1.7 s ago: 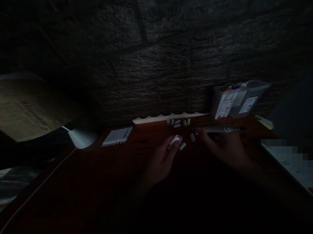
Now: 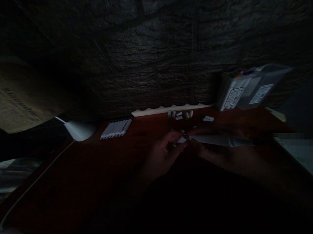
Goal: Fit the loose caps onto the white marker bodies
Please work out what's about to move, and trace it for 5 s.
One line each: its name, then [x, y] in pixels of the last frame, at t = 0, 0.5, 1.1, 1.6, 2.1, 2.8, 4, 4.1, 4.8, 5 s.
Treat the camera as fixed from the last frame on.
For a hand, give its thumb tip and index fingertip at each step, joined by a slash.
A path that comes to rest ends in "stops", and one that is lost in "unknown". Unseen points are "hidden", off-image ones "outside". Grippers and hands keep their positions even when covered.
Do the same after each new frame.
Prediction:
white dual-tip marker: [218, 140] [232, 126] [229, 137] [218, 135] [222, 112] [227, 127] [217, 116] [217, 117] [214, 117] [213, 117]
white marker cap: [182, 139] [184, 139] [184, 140] [183, 138] [187, 142] [185, 141] [188, 142] [188, 144] [189, 146] [189, 146]
left hand: [186, 143]/[185, 138] [190, 145]/[189, 141] [189, 144]/[188, 140] [187, 145]/[188, 138] [190, 147]/[190, 140] [187, 145]/[188, 138] [190, 146]/[194, 143] [191, 147]/[194, 143] [194, 153]/[192, 145] [195, 155]/[192, 146]
right hand: [194, 146]/[187, 137] [203, 131]/[200, 123] [198, 144]/[195, 135] [203, 135]/[197, 129] [205, 122]/[204, 122] [202, 139]/[200, 134] [204, 124]/[204, 123] [203, 124]/[203, 123] [202, 125]/[200, 124] [200, 125]/[199, 125]

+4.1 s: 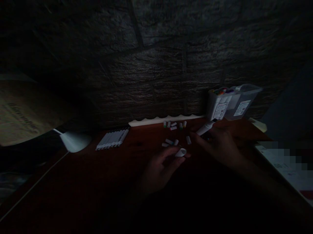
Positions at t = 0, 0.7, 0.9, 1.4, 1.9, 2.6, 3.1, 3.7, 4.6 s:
white dual-tip marker: [205, 128] [203, 128] [202, 128] [199, 130] [195, 134] [192, 135] [187, 141] [184, 135] [179, 125]
white marker cap: [181, 153] [181, 155] [182, 155] [182, 157] [182, 159] [190, 167] [191, 169] [193, 174] [167, 144]
left hand: [183, 156]/[187, 152] [186, 161]/[185, 154] [187, 163]/[185, 155] [186, 162]/[187, 156] [187, 164]/[187, 158] [194, 175]/[194, 169] [195, 178]/[194, 171] [195, 185]/[195, 175] [172, 147]/[169, 142]
right hand: [194, 135]/[194, 133] [193, 135]/[192, 134] [191, 136]/[191, 135] [190, 138]/[189, 137] [189, 142]/[186, 141] [186, 143]/[184, 144] [186, 148]/[185, 150] [185, 161]/[179, 158] [186, 138]/[183, 139]

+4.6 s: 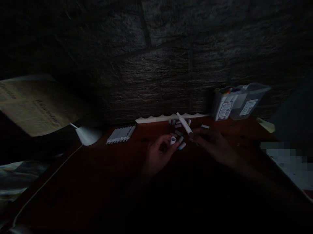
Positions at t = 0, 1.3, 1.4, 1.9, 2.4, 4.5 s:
white dual-tip marker: [184, 124] [199, 135] [200, 131] [203, 133] [201, 133] [211, 134]
white marker cap: [173, 140] [177, 145] [179, 144] [182, 144] [185, 143] hidden
left hand: [177, 143]/[174, 139] [182, 149]/[182, 145] [183, 150]/[182, 145] [181, 147]/[182, 144] [184, 150]/[186, 149] [202, 173]/[190, 168]
right hand: [191, 135]/[188, 136] [186, 145]/[185, 144] [186, 144]/[187, 145] [189, 136]/[190, 141] [188, 136]/[187, 145] [214, 117]/[202, 134]

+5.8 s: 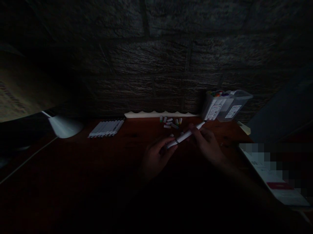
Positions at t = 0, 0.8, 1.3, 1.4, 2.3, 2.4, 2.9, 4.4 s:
white dual-tip marker: [189, 133] [188, 136] [188, 135] [188, 135] [186, 138] [186, 139] [185, 139] [184, 136]
white marker cap: [172, 144] [173, 148] [172, 147] [172, 147] [175, 149] [175, 150] [176, 151] [168, 144]
left hand: [175, 147]/[176, 140] [176, 150]/[177, 144] [175, 149]/[176, 142] [175, 149]/[177, 143] [178, 152]/[179, 146] [177, 153]/[179, 147] [178, 153]/[179, 148] [172, 144]/[171, 140]
right hand: [188, 126]/[184, 135] [187, 129]/[183, 134] [187, 129]/[183, 135] [186, 129]/[183, 135] [185, 130]/[183, 138] [184, 130]/[182, 138] stops

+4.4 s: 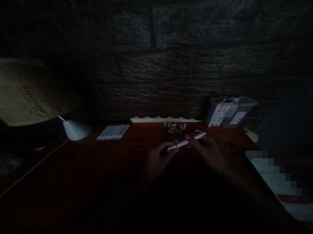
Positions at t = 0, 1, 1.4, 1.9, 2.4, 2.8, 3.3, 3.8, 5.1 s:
white dual-tip marker: [188, 140] [199, 141] [190, 144] [163, 131] [153, 131] [171, 138] [175, 140] [193, 165] [175, 147]
white marker cap: [172, 148] [179, 150] [182, 150] [170, 148] [159, 146] hidden hidden hidden [165, 149]
white marker cap with teal end: [184, 126] [184, 126] [184, 126] [184, 126] [188, 128] [193, 131] [195, 136] [192, 138] [190, 144]
left hand: [176, 148]/[175, 144] [177, 149]/[178, 151] [182, 156]/[181, 152] [169, 140]/[172, 138] [158, 130]/[164, 130] [171, 141]/[174, 141] [172, 144]/[175, 138] [187, 167]/[189, 163] [176, 152]/[175, 145]
right hand: [186, 136]/[188, 144] [187, 136]/[193, 149] [199, 125]/[197, 142] [187, 133]/[186, 133] [178, 132]/[176, 132] [194, 137]/[193, 131] [195, 138]/[193, 132] [192, 141]/[189, 152] [182, 142]/[180, 146]

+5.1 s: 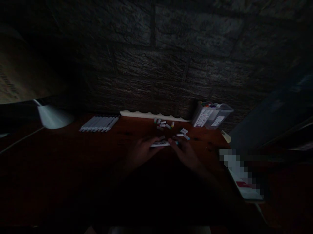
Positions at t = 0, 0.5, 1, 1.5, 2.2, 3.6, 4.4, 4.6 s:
white dual-tip marker: [163, 144] [243, 102] [206, 100] [206, 103] hidden hidden hidden hidden
white marker cap with teal end: [176, 142] [251, 101] [226, 99] [207, 98] hidden hidden hidden hidden
left hand: [163, 149]/[163, 143] [161, 142]/[162, 141] [153, 136]/[153, 136] [115, 126]/[113, 126] [124, 125]/[123, 123] [124, 126]/[118, 123] [142, 130]/[146, 129] [147, 130]/[150, 126]
right hand: [170, 140]/[168, 144] [241, 97]/[235, 104] [201, 104]/[202, 103] [185, 128]/[182, 126] [199, 108]/[200, 102] [198, 111]/[205, 101] [177, 138]/[175, 138] [170, 144]/[166, 142]

